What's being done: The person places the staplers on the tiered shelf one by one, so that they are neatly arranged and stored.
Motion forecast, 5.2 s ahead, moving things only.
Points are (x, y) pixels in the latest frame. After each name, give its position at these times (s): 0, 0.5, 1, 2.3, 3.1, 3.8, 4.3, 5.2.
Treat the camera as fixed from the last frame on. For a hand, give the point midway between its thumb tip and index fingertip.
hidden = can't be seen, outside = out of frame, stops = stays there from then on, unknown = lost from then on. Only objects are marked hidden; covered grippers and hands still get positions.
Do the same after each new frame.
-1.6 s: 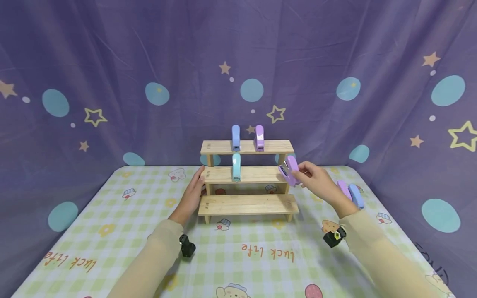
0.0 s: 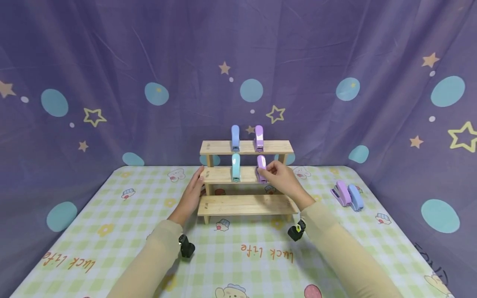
right hand: (257, 172) (256, 170) (255, 169) (295, 169) (346, 181) (353, 194) (350, 197) (355, 194)

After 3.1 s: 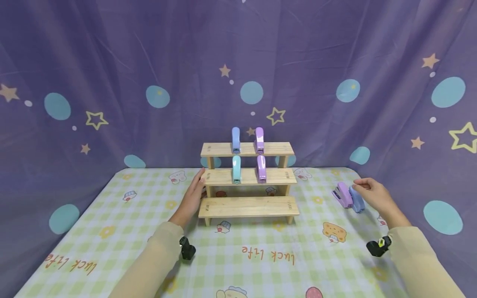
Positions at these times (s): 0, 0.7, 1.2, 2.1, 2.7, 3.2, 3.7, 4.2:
blue stapler: (356, 199) (356, 200) (356, 199) (360, 197) (359, 190) (346, 192) (325, 193) (299, 198)
right hand: (347, 183) (354, 195) (351, 199) (356, 196) (355, 191) (342, 193) (322, 195) (296, 201)

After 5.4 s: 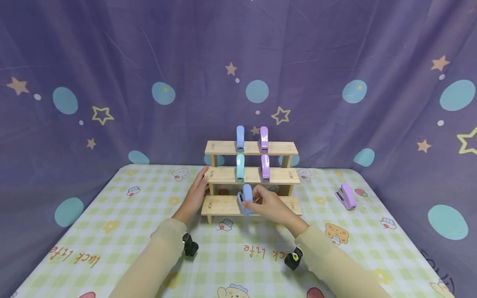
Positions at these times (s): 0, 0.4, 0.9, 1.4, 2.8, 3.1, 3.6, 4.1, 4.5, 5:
right hand: (242, 202) (236, 202) (234, 203) (234, 201) (251, 198) (264, 197) (290, 193) (323, 189) (344, 190) (346, 195)

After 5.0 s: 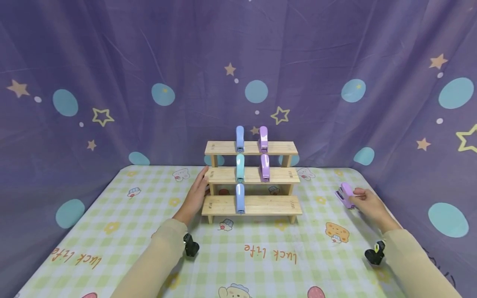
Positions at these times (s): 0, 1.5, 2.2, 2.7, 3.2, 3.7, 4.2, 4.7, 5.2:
purple stapler: (346, 196) (345, 196) (344, 196) (338, 194) (326, 193) (310, 198) (291, 200) (276, 201) (269, 200)
right hand: (346, 194) (342, 195) (339, 195) (333, 191) (321, 192) (305, 196) (287, 199) (271, 200) (263, 200)

